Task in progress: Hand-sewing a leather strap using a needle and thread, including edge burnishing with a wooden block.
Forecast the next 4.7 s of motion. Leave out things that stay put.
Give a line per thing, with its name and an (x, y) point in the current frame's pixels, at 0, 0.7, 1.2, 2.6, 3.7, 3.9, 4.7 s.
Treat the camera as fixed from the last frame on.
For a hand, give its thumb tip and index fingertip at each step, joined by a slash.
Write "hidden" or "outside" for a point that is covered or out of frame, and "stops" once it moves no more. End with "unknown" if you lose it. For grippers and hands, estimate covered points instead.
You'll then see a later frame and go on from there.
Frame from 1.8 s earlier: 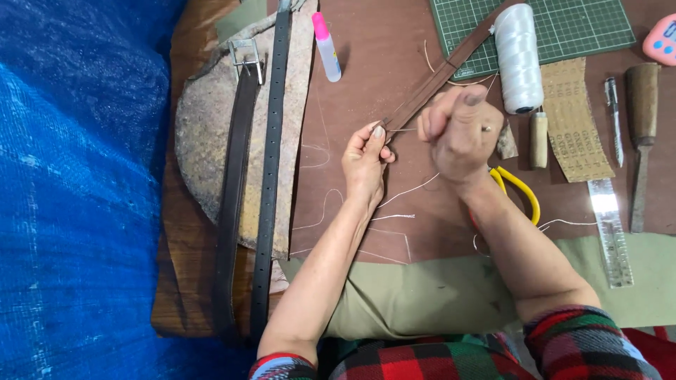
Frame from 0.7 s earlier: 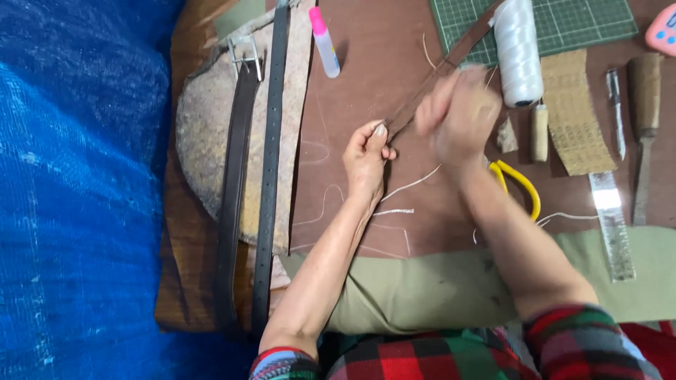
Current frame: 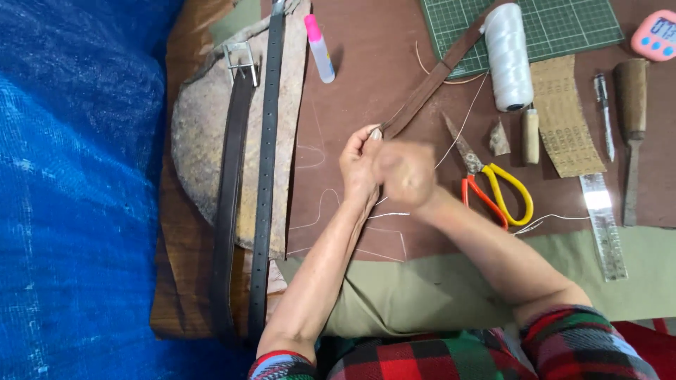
brown leather strap: (434, 79) (431, 82) (435, 84) (432, 77) (424, 71) (422, 68) (415, 60)
long thin metal needle: hidden hidden hidden (428, 113) (431, 101) (413, 109) (400, 127)
left hand: (376, 134)/(376, 126) (377, 134)/(377, 127) (379, 133)/(378, 127) (365, 127)/(379, 117) (369, 127)/(358, 119) (361, 126)/(351, 117) (337, 119)/(357, 122)
right hand: (405, 129)/(388, 143) (436, 95)/(415, 132) (432, 117)/(407, 135) (558, 36)/(495, 79) (485, 48)/(478, 64) (456, 98)/(448, 100) (427, 134)/(421, 133)

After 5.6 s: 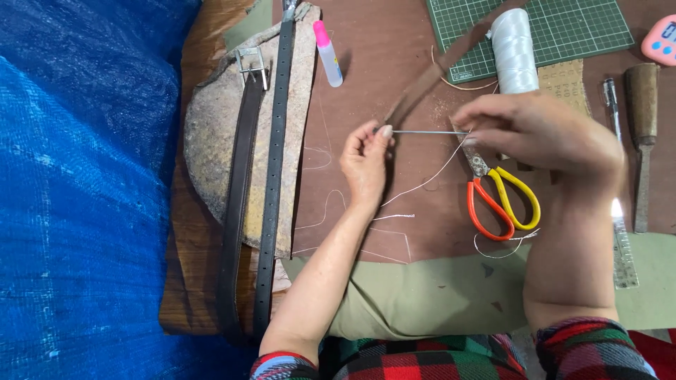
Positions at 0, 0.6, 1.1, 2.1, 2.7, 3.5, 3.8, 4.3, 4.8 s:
brown leather strap: (434, 73) (438, 80) (448, 66) (444, 77) (448, 71) (472, 40) (447, 74) (445, 73) (459, 59)
long thin metal needle: (431, 132) (430, 107) (410, 116) (409, 119) (402, 118) (392, 117) (377, 118) hidden hidden
left hand: (385, 129)/(374, 122) (377, 127)/(373, 132) (376, 127)/(374, 133) (383, 132)/(381, 132) (379, 132)/(378, 131) (382, 130)/(381, 129) (382, 132)/(381, 131) stops
right hand: (474, 137)/(458, 130) (470, 73)/(461, 72) (442, 106)/(433, 90) (465, 83)/(448, 97) (412, 81)/(404, 100) (425, 56)/(416, 74) (385, 19)/(380, 50) (386, 41)/(376, 62) (414, 19)/(402, 43)

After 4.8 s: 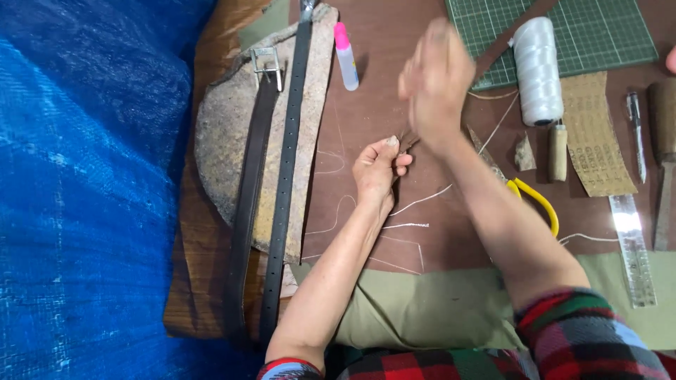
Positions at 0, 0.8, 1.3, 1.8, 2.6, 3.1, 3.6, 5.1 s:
brown leather strap: (481, 66) (478, 64) (459, 88) (471, 75) (430, 115) (433, 108) (451, 91) (463, 79)
long thin metal needle: hidden (403, 135) hidden hidden (430, 110) (424, 114) (416, 142) (437, 115)
right hand: (443, 27)/(427, 51) (442, 50)/(431, 75) (403, 66)/(398, 88) (416, 73)/(405, 96) (458, 70)/(442, 88) (461, 92)/(450, 110) (468, 87)/(459, 109) (453, 96)/(446, 107)

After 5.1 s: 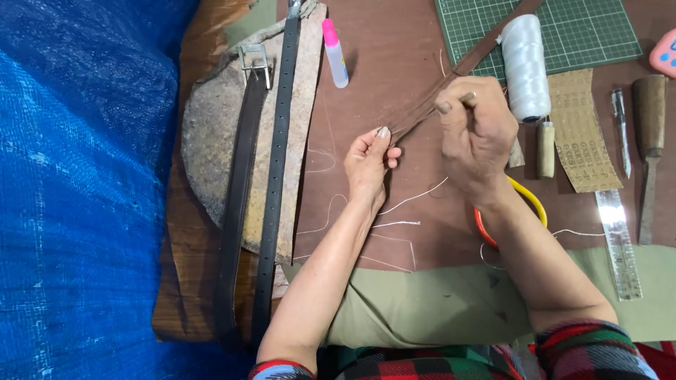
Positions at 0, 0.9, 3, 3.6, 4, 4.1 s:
brown leather strap: (453, 77) (470, 61) (481, 53) (464, 69) (472, 60) (466, 67)
long thin metal needle: (428, 114) hidden hidden hidden (420, 131) (496, 104)
right hand: (444, 95)/(437, 106) (443, 57)/(412, 106) (461, 26)/(435, 74) (410, 73)/(403, 101) (467, 74)/(439, 112) (493, 69)/(459, 105)

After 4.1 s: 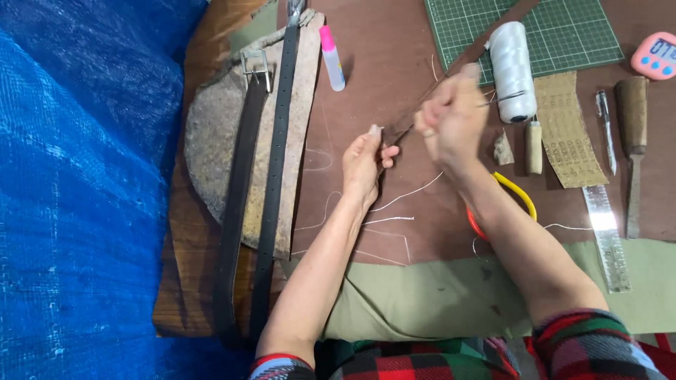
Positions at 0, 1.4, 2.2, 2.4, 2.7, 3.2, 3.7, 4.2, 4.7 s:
brown leather strap: (454, 72) (425, 150) (447, 133) (438, 138) (438, 130) (438, 145) stops
long thin metal needle: (481, 103) (446, 114) (472, 114) hidden hidden hidden hidden hidden hidden
left hand: (378, 129)/(385, 135) (429, 161)/(423, 146) (455, 149)/(440, 141) (441, 153)/(430, 148) (455, 131)/(447, 149) (441, 120)/(443, 158) (441, 121)/(442, 156) (445, 120)/(448, 153) (441, 128)/(443, 157)
right hand: (477, 71)/(447, 105) (467, 65)/(454, 84) (494, 120)/(458, 127) (476, 131)/(449, 138) (450, 126)/(436, 165) (448, 133)/(438, 158) (455, 126)/(440, 146) (457, 129)/(443, 152) (455, 133)/(442, 161)

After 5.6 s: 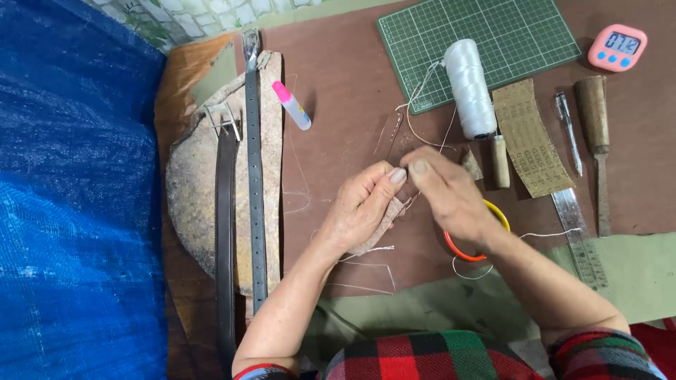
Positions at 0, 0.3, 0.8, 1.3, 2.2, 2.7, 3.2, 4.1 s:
brown leather strap: (405, 190) (401, 178) (400, 177) (413, 179) (404, 186) (407, 175) stops
left hand: (399, 171)/(400, 200) (402, 181)/(400, 200) (409, 187)/(408, 204) (425, 190)/(419, 211) (398, 165)/(409, 196) (403, 153)/(406, 191) (403, 159)/(400, 196) (407, 163)/(405, 195)
right hand: (413, 163)/(401, 180) (406, 158)/(418, 193) (407, 159)/(418, 192) (422, 159)/(433, 195) (416, 156)/(407, 191) (426, 149)/(411, 175) (427, 156)/(410, 174) (414, 146)/(420, 190)

